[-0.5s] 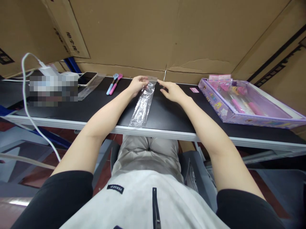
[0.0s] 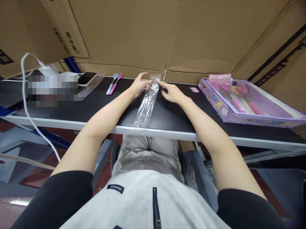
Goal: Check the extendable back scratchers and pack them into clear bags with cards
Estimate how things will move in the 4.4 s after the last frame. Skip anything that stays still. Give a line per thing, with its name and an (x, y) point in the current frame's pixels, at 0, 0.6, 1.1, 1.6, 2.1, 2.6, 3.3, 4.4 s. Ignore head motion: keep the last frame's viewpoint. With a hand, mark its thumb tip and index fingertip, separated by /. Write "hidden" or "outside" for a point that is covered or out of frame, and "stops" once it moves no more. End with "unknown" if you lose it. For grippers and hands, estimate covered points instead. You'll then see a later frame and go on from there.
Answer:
long clear plastic bag: (148, 103) (159, 83) (162, 79) (162, 77) (141, 62) (90, 84) stops
left hand: (153, 83)/(149, 73) (159, 96)/(157, 78) (155, 95)/(160, 81) (157, 94)/(159, 78) (143, 76)/(142, 62) (111, 89)/(103, 83) (113, 85)/(96, 82) (102, 84)/(93, 80)
right hand: (161, 93)/(154, 80) (170, 87)/(174, 69) (168, 86)/(175, 67) (164, 84)/(171, 64) (163, 89)/(168, 67) (163, 94)/(166, 76) (163, 95)/(165, 78) (163, 96)/(166, 79)

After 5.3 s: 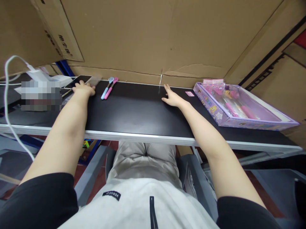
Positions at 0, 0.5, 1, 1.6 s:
left hand: (96, 86)/(88, 85) (105, 82)/(96, 76) (148, 92)/(148, 87) (146, 97)/(147, 94)
right hand: (160, 100)/(161, 84) (160, 100)/(161, 84) (161, 100)/(160, 88) (162, 99)/(159, 95)

